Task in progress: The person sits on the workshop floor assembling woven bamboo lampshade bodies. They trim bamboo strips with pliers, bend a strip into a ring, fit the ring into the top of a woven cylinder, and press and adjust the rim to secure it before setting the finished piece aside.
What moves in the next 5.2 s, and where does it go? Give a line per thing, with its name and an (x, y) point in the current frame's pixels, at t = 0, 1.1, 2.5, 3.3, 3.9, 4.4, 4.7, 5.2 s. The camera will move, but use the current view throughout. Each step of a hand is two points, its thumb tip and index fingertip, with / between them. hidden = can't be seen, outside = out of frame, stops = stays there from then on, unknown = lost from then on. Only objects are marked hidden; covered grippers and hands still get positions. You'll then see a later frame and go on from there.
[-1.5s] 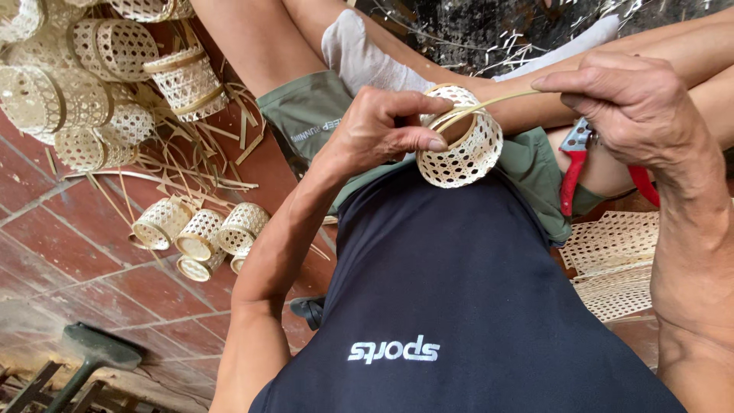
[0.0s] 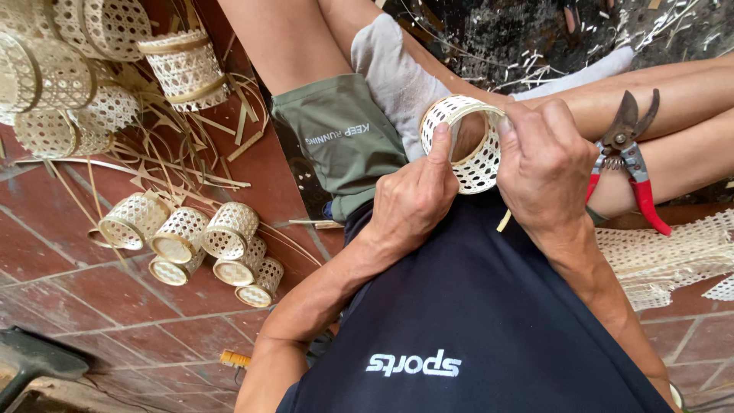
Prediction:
woven bamboo cylinder: (463, 147) (467, 153) (482, 141) (480, 148) (489, 204) (482, 219) (484, 210) (444, 170)
thin bamboo strip: (495, 111) (509, 135) (510, 138) (515, 125) (507, 162) (497, 199) (495, 193) (453, 146)
left hand: (439, 163)/(441, 123) (444, 124)/(474, 96) (460, 155)/(488, 118) (462, 137)/(489, 93) (435, 271)/(449, 250) (425, 294)/(436, 277) (427, 293)/(458, 264) (423, 241)/(434, 227)
right hand: (502, 124)/(507, 116) (551, 219)/(536, 202) (448, 195)/(456, 189) (491, 189)/(489, 182) (522, 272)/(510, 250) (501, 286)/(519, 275) (499, 275)/(522, 267) (476, 172)/(494, 136)

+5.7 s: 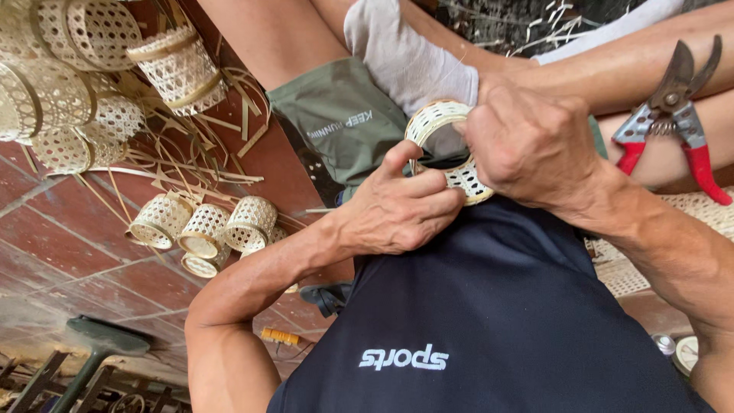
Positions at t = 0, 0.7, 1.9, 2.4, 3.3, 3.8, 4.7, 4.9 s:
woven bamboo cylinder: (450, 151) (455, 161) (484, 170) (457, 119) (437, 120) outside outside outside
thin bamboo strip: (453, 118) (468, 119) (498, 126) (472, 92) (434, 98) outside outside outside
red-handled pliers: (667, 112) (667, 112) (667, 112) (667, 112) (667, 112) (667, 112) (598, 128) (628, 147)
left hand: (441, 220)/(449, 210) (426, 224)/(443, 211) (436, 243)/(456, 220) (436, 199)/(452, 175) (412, 179)/(418, 172) outside (535, 39)/(555, 10) (628, 62)/(654, 36)
right hand: (472, 124)/(496, 129) (501, 215)/(486, 197) (519, 234)/(511, 220) (490, 183)/(482, 168) (434, 196)/(438, 188) outside (527, 156)/(613, 119) (587, 166)/(628, 124)

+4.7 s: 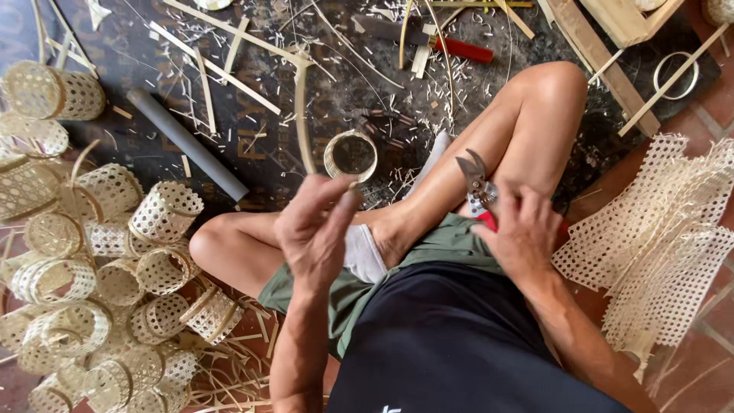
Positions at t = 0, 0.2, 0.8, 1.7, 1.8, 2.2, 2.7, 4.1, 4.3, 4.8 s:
woven bamboo cylinder: (351, 157) (351, 157) (351, 157) (351, 157) (351, 157) (351, 157) (351, 157) (351, 157) (351, 157) (346, 178)
thin bamboo strip: (303, 132) (350, 113) (371, 126) (362, 128) (362, 128) (362, 133) (403, 156) (397, 201) (402, 115) (401, 123)
red-handled pliers: (484, 197) (502, 200) (492, 226) (480, 230) (482, 228) (489, 225) (501, 193) (476, 196) stops
left hand: (354, 196)/(352, 182) (398, 183)/(399, 169) (434, 192)/(437, 181) (428, 200)/(432, 189) (430, 198)/(434, 187) (432, 198)/(437, 190) (377, 199)/(388, 188) (388, 290)/(398, 273) (335, 180)/(305, 159) (332, 178)/(322, 165)
right hand: (471, 236)/(496, 186) (500, 222)/(506, 184) (479, 250)/(471, 186) (473, 254)/(469, 193) (474, 252)/(467, 192) (480, 244)/(475, 213) (503, 209)/(518, 172) (419, 168)/(405, 167) (447, 103)/(438, 91) (458, 103)/(450, 99)

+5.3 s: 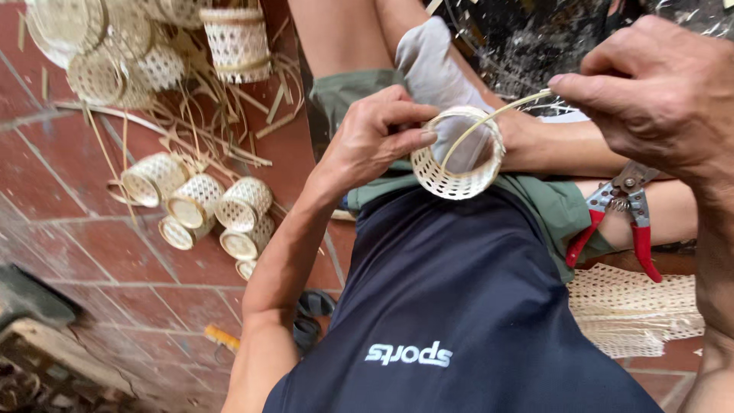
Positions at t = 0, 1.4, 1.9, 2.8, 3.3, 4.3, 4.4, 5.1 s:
woven bamboo cylinder: (458, 154) (477, 158) (478, 160) (475, 164) (464, 163) (489, 159) stops
thin bamboo strip: (487, 117) (493, 120) (509, 149) (499, 138) (470, 127) (513, 153) (513, 157) (518, 164)
left hand: (435, 136)/(439, 111) (453, 150)/(458, 128) (444, 161)/(449, 141) (443, 179)/(452, 131) (427, 148)/(434, 131) (443, 133)/(475, 109) (447, 133)/(478, 110) (439, 148)/(475, 122)
right hand: (573, 95)/(561, 89) (558, 115)/(545, 105) (523, 164)/(528, 161) (502, 155)/(505, 138) (479, 144)/(478, 136) (532, 235)/(527, 223) (530, 232)/(517, 218) (525, 248)/(521, 231)

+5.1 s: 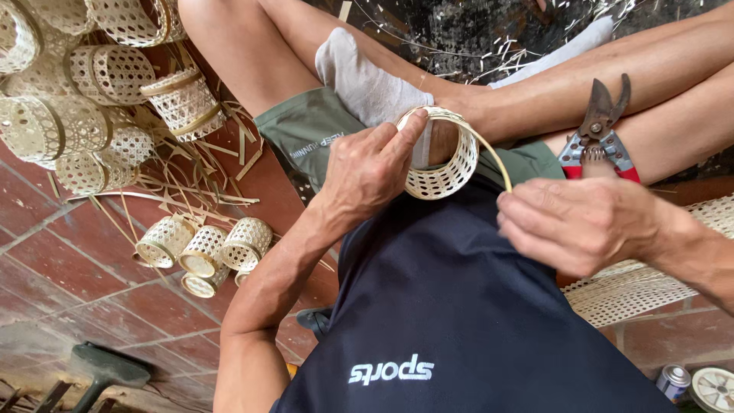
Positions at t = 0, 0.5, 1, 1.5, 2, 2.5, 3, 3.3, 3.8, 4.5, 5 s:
woven bamboo cylinder: (439, 154) (438, 150) (456, 145) (459, 145) (456, 168) (459, 208) (476, 216) (464, 217) (457, 218) (447, 214) (431, 205)
thin bamboo strip: (482, 140) (463, 129) (485, 133) (487, 132) (487, 127) (473, 151) (490, 170) (478, 181) (467, 193) (450, 218) (442, 199)
left hand: (403, 144)/(426, 110) (399, 151)/(427, 112) (432, 164)/(452, 126) (440, 167)/(454, 122) (429, 148)/(438, 109) (437, 270)/(439, 256) (428, 287)/(420, 273) (411, 287)/(416, 276) (425, 303)/(445, 279) (406, 305)/(446, 274) (400, 285)/(432, 260)
right hand: (512, 224)/(501, 210) (420, 203)/(427, 199) (460, 202)/(439, 195) (451, 206)/(445, 200) (500, 209)/(485, 182) (510, 255)/(501, 220) (512, 275)/(498, 254) (494, 274)/(517, 263) (488, 277)/(487, 260) (490, 238)/(490, 205) (480, 229)/(472, 199)

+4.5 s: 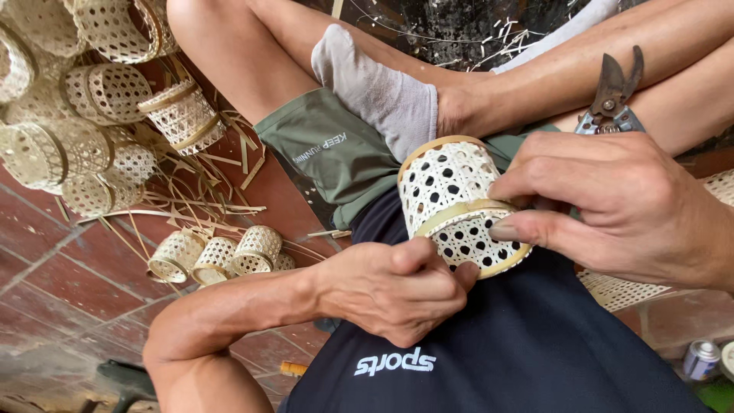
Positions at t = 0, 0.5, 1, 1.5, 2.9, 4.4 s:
woven bamboo cylinder: (461, 206) (443, 199) (432, 189) (443, 203) (455, 200) (459, 188)
thin bamboo strip: (464, 210) (454, 191) (436, 146) (465, 183) (459, 165) (460, 152)
left hand: (426, 303)/(464, 268) (417, 283)/(448, 255) (422, 254)/(445, 226) (404, 297)/(405, 273) (406, 270)/(431, 250) (423, 252)/(438, 230)
right hand: (508, 228)/(506, 194) (496, 219)/(485, 189) (491, 209)/(482, 183) (558, 250)/(531, 228) (476, 260)/(488, 249) (492, 232)/(494, 219)

